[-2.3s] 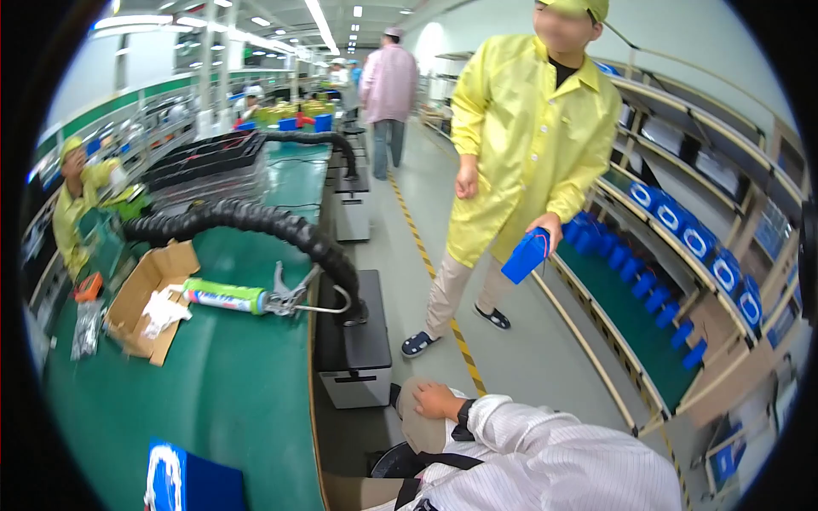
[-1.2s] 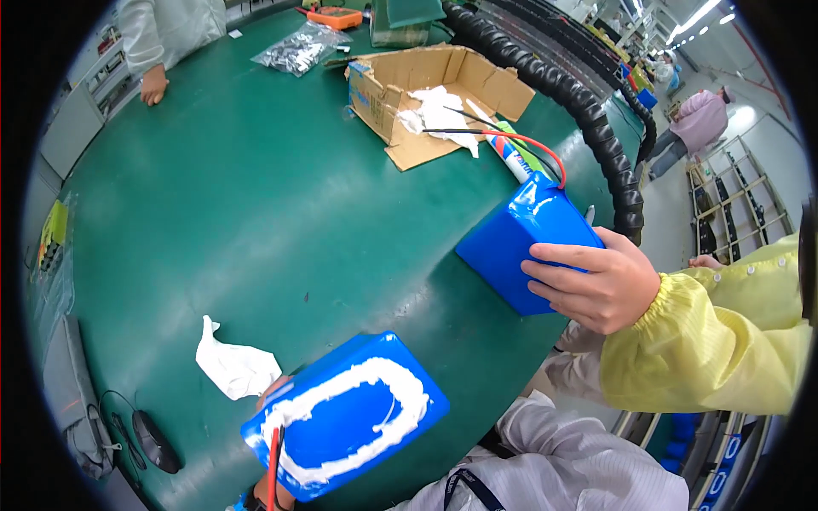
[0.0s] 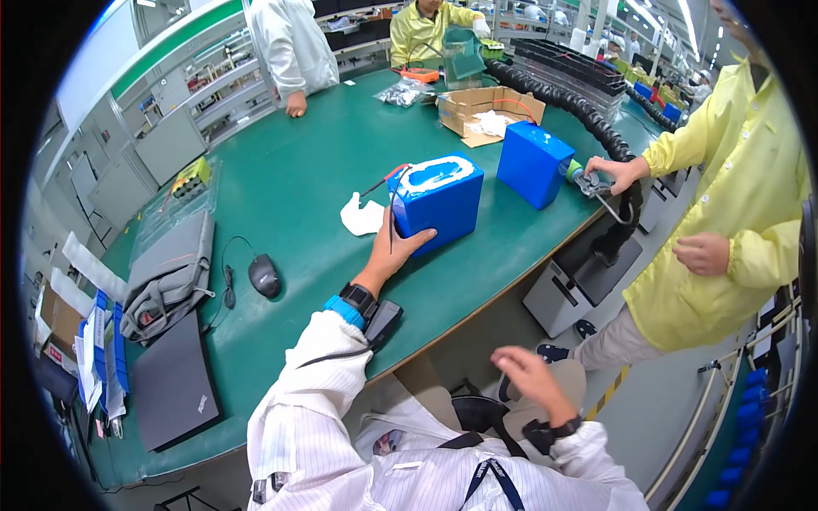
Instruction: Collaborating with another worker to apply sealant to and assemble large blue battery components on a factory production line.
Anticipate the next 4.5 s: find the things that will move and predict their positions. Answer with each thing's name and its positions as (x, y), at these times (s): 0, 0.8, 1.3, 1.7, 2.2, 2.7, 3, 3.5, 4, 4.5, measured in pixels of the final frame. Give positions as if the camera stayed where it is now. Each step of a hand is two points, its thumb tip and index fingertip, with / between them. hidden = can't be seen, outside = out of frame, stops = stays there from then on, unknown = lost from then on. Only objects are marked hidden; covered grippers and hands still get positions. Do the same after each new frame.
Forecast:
blue battery pack with thick white sealant ring: (437, 202) (435, 206) (419, 231) (426, 223) (430, 225) (449, 224) (450, 226) (456, 227) (453, 227) (463, 225)
left hand: (434, 230)/(404, 199) (414, 230)/(405, 202) (376, 185)/(403, 193) (381, 179)/(407, 190) (391, 179)/(423, 190) (430, 271)/(407, 228) (437, 276)/(416, 236) (440, 280)/(420, 238) stops
right hand: (501, 365)/(498, 355) (445, 255)/(481, 214) (395, 344)/(407, 287) (420, 306)/(447, 258) (407, 317)/(444, 260) (459, 261)/(498, 227) (463, 269)/(497, 234) (469, 272)/(499, 237) stops

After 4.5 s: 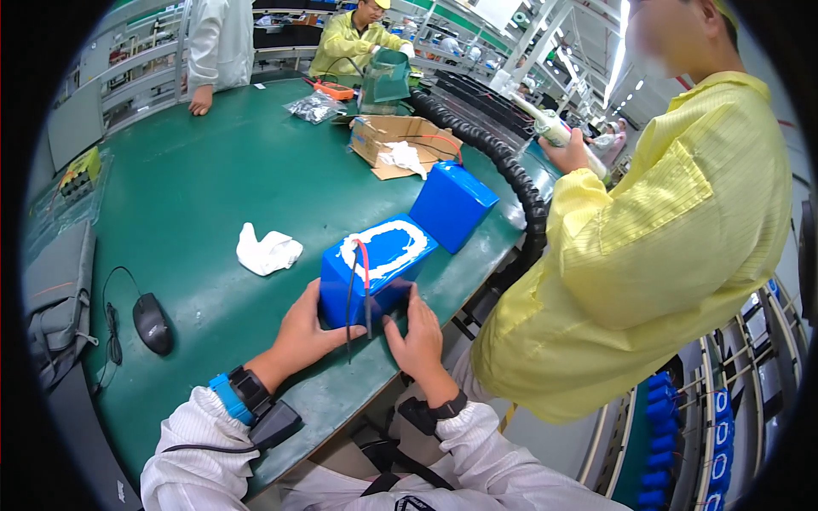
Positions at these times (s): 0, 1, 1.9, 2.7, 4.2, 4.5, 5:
right hand: (385, 319)/(416, 284) (385, 320)/(414, 286) (384, 320)/(412, 286) (382, 320)/(412, 287) (380, 319)/(410, 286) (405, 312)/(431, 280) (403, 303)/(430, 273)

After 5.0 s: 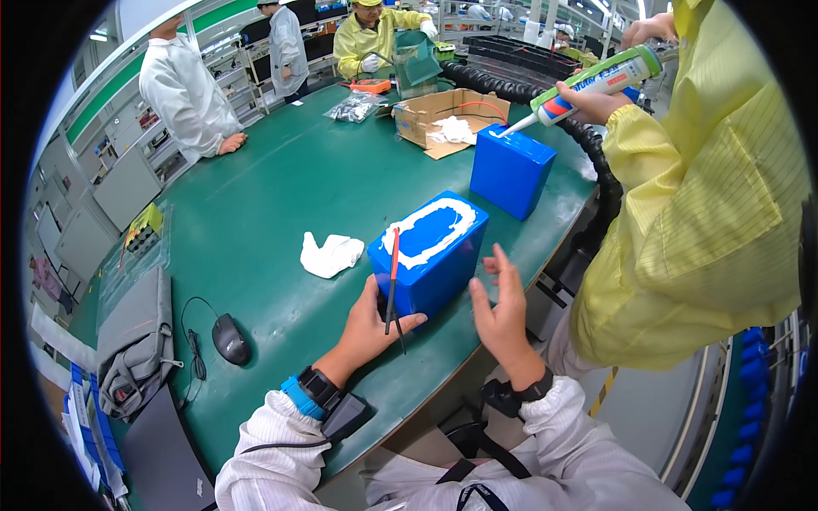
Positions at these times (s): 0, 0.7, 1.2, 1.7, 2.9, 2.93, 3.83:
left hand: (425, 318)/(394, 277) (421, 319)/(392, 271) (419, 319)/(390, 267) stops
right hand: (471, 282)/(495, 245) (461, 297)/(481, 265) (460, 297)/(480, 265) unknown

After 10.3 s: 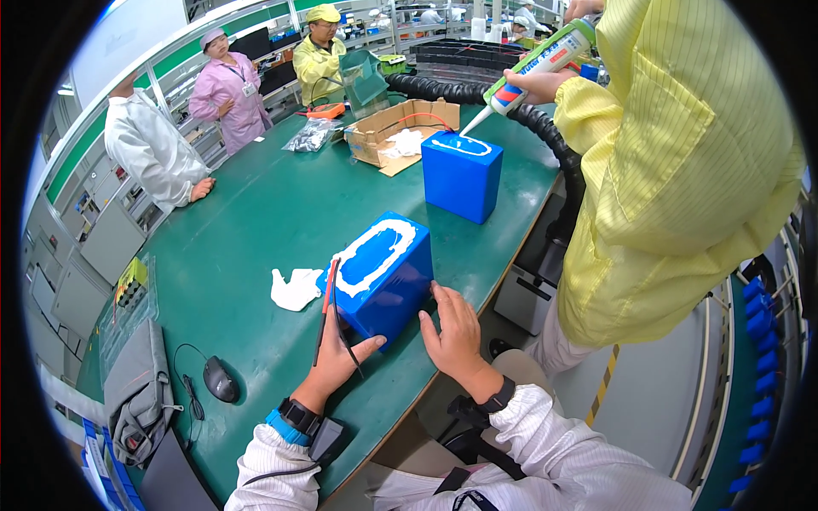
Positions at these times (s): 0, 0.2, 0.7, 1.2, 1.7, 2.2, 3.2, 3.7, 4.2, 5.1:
blue battery pack with thick white sealant ring: (377, 278) (378, 279) (378, 279) (378, 278) (378, 278) (379, 278) (379, 279) (381, 278) (381, 278) (393, 272)

